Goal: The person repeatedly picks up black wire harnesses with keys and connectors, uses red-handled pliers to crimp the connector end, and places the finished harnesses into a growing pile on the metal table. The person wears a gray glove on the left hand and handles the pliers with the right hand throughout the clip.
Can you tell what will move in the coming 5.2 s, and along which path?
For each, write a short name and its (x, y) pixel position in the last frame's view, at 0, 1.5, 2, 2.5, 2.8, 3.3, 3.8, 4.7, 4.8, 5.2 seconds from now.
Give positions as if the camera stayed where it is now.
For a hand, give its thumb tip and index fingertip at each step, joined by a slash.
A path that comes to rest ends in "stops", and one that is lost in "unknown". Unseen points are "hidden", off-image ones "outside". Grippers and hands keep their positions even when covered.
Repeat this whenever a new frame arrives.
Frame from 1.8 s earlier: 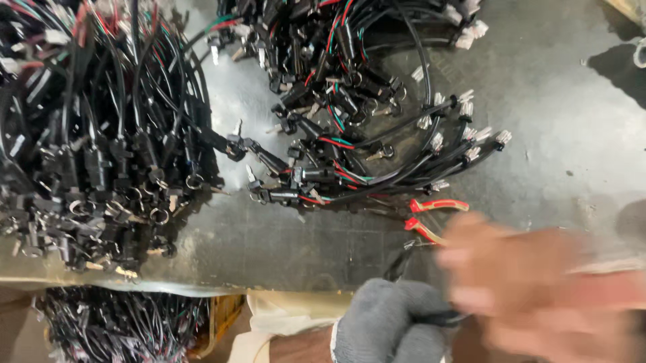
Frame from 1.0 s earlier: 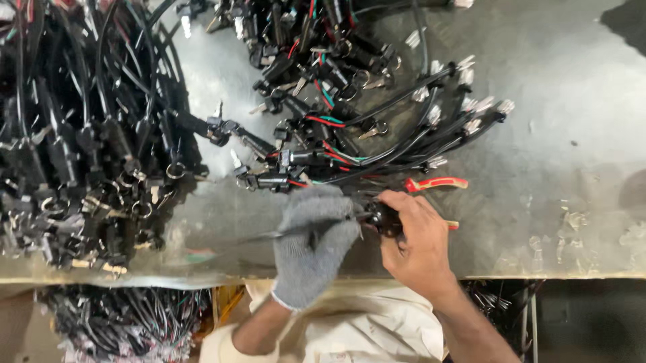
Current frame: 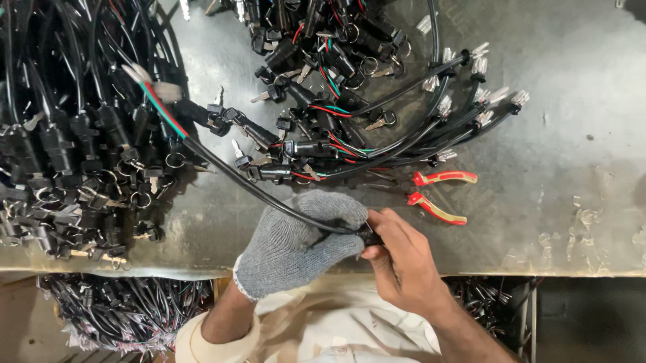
red-handled pliers: (416, 189) (416, 189) (417, 188) (399, 225) (390, 230) (375, 226) (378, 231) (369, 221) (382, 213) (402, 215)
black wire harness with keys: (283, 208) (315, 183) (334, 156) (395, 189) (406, 190) (370, 167) (387, 171) (379, 191) (296, 168) hidden
left hand: (358, 244)/(354, 215) (370, 241)/(378, 236) (339, 221)/(347, 203) (345, 232)/(365, 208) (341, 231)/(353, 194) (355, 250)/(334, 196) (330, 236)/(343, 197) (338, 238)/(330, 182) (271, 221)/(247, 175) (278, 156)/(258, 103)
right hand: (368, 243)/(365, 216) (368, 246)/(349, 227) (405, 209)/(443, 174) (379, 232)/(383, 211) (381, 229)/(383, 209) (367, 238)/(371, 212) (366, 240)/(376, 219) (355, 228)/(374, 207) (352, 229)/(383, 195) (365, 113)/(361, 96)

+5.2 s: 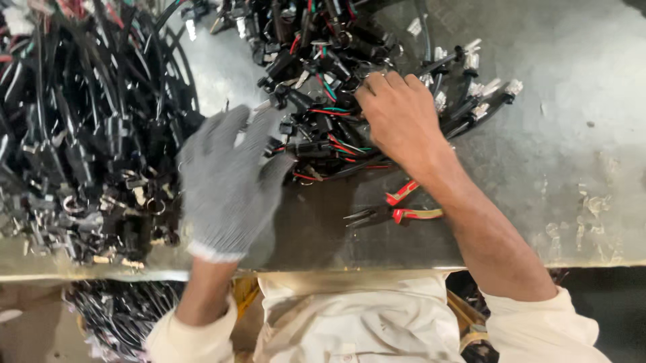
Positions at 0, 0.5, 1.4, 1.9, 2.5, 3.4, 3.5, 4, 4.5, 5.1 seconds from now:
red-handled pliers: (394, 208) (394, 208) (394, 208) (394, 208) (394, 208) (394, 208) (394, 208) (394, 208) (394, 208) (388, 225)
black wire harness with keys: (358, 114) (386, 179) (357, 219) (519, 325) (292, 213) (318, 156) (316, 169) (283, 217) (301, 151) (409, 198)
left hand: (282, 160)/(260, 111) (361, 234)/(364, 209) (343, 213)/(356, 208) (465, 312)/(459, 298) (349, 205)/(342, 189) (373, 234)/(346, 182) (382, 255)/(384, 208) (357, 257)/(361, 256) (329, 211)/(338, 190) (362, 258)/(352, 211)
right hand: (365, 115)/(360, 98) (449, 181)/(432, 165) (377, 238)/(379, 233) (633, 304)/(602, 241) (371, 225)/(373, 198) (378, 224)/(364, 223) (374, 229)/(362, 232) (364, 262)/(344, 236) (380, 247)/(398, 190) (374, 236)/(372, 215)

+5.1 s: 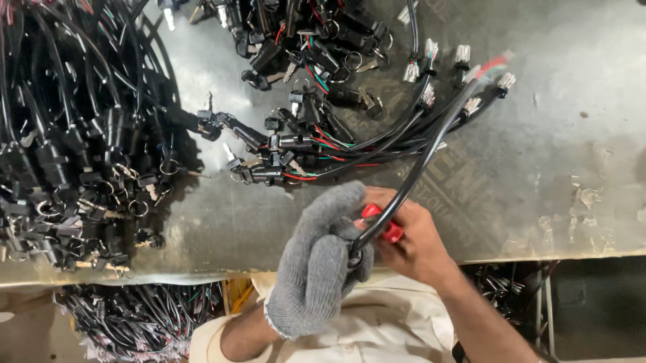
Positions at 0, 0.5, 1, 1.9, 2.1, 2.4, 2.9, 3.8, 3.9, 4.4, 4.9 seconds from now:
red-handled pliers: (382, 222) (387, 224) (383, 231) (386, 244) (387, 240) (380, 215) (393, 194) stops
black wire harness with keys: (402, 194) (394, 203) (389, 179) (415, 220) (414, 217) (357, 179) (157, 93) hidden hidden hidden hidden
black wire harness with keys: (371, 140) (371, 140) (371, 140) (371, 140) (371, 140) (371, 140) (377, 161) (385, 192) (292, 283) (333, 217) (462, 275)
left hand: (355, 257)/(344, 208) (367, 278)/(367, 200) (356, 254)/(341, 205) (362, 287)/(373, 224) (365, 277)/(372, 213) (328, 238)/(309, 188) (311, 176)/(297, 122) (360, 232)/(353, 213) (353, 247)/(349, 224) (321, 226)/(348, 222) (433, 287)/(431, 271)
right hand: (368, 232)/(366, 211) (364, 229)/(377, 215) (371, 242)/(383, 219) (360, 237)/(368, 221) (372, 250)/(377, 226) (367, 227)/(389, 198) (356, 152)/(364, 135) (321, 252)/(329, 217) (299, 324)/(285, 291) (375, 229)/(377, 207) (639, 266)/(601, 284)

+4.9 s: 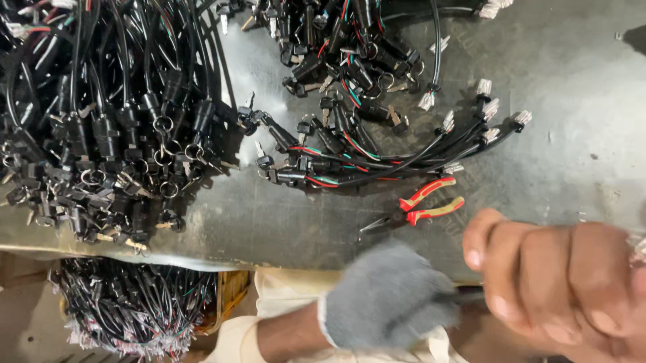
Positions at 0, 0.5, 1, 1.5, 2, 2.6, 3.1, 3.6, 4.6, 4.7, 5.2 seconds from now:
red-handled pliers: (408, 211) (408, 211) (408, 211) (408, 211) (408, 211) (408, 211) (423, 219) (401, 226) (391, 240) (395, 245) (379, 240)
black wire harness with keys: (466, 294) (298, 198) (287, 205) (337, 178) (335, 178) (357, 174) (352, 159) (418, 219) (408, 195) (405, 200) (407, 188)
left hand: (437, 303)/(435, 288) (351, 218)/(347, 195) (368, 243)/(344, 204) (366, 238)/(354, 190) (373, 249)/(383, 212) (375, 237)/(381, 209) (343, 217)/(354, 210) (352, 244)/(359, 228) (355, 260)/(359, 217) (340, 250)/(345, 213) (357, 255)/(344, 198)
right hand: (639, 298)/(602, 313) (366, 235)/(363, 208) (389, 239)/(375, 213) (377, 232)/(371, 225) (376, 241)/(386, 246) (386, 231)/(396, 218) (407, 236)/(426, 208) (393, 245)/(390, 226) (377, 246)/(392, 234) (385, 253)/(393, 236) (366, 256)/(379, 234)

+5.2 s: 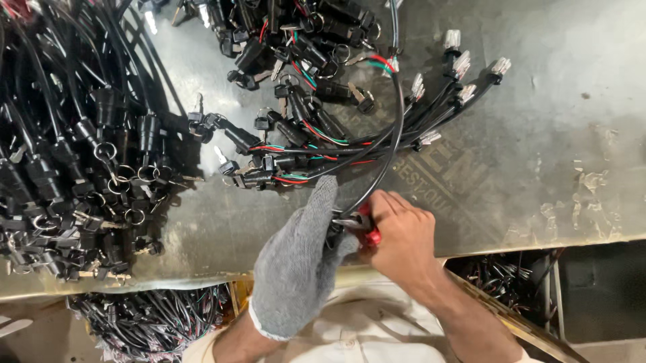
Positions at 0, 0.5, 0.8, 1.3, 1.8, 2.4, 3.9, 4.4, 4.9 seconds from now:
red-handled pliers: (367, 224) (371, 220) (396, 188) stops
black wire harness with keys: (386, 166) (374, 176) (113, 164) hidden hidden hidden hidden hidden hidden
black wire harness with keys: (347, 161) (347, 161) (347, 161) (350, 185) (335, 255) (401, 246) (282, 238) (289, 216) (281, 257)
left hand: (347, 244)/(322, 189) (342, 233)/(323, 179) (143, 179)/(82, 140) (339, 222)/(318, 190) (372, 253)/(380, 222) (375, 235)/(381, 217) (354, 233)/(324, 184) (366, 238)/(357, 193) (354, 286)/(363, 273)
right hand: (362, 238)/(371, 214) (375, 231)/(375, 205) (363, 208)/(401, 158) (375, 170)/(369, 162) (358, 281)/(338, 270) (420, 240)/(418, 234) (385, 226)/(362, 198) (371, 236)/(351, 218) (380, 271)/(356, 259)

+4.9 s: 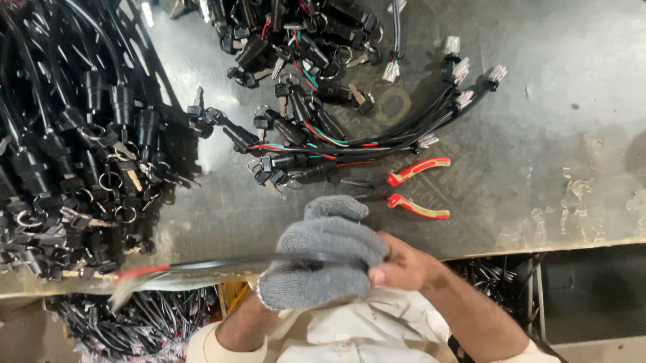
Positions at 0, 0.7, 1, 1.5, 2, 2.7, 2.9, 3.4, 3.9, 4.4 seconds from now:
red-handled pliers: (393, 190) (398, 191) (459, 196) (370, 216) (374, 225) (359, 221) (371, 230) (366, 220) (377, 216) (371, 204)
black wire harness with keys: (278, 258) (315, 144) (401, 165) (385, 188) (367, 164) (373, 166) (408, 221) (377, 165) (399, 201) (25, 97)
left hand: (351, 288)/(359, 275) (321, 222)/(328, 200) (349, 243)/(365, 220) (330, 252)/(341, 245) (352, 250)/(329, 202) (341, 244)/(328, 192) (353, 285)/(366, 218) (340, 240)/(320, 185) (345, 265)/(346, 203) (234, 183)/(196, 143)
right hand: (373, 273)/(349, 261) (387, 212)/(410, 175) (426, 217)/(406, 182) (366, 214)/(369, 201) (367, 239)/(370, 213) (348, 229)/(354, 207) (331, 234)/(357, 219) (353, 228)/(371, 211) (354, 217)/(367, 199) (351, 159)/(353, 140)

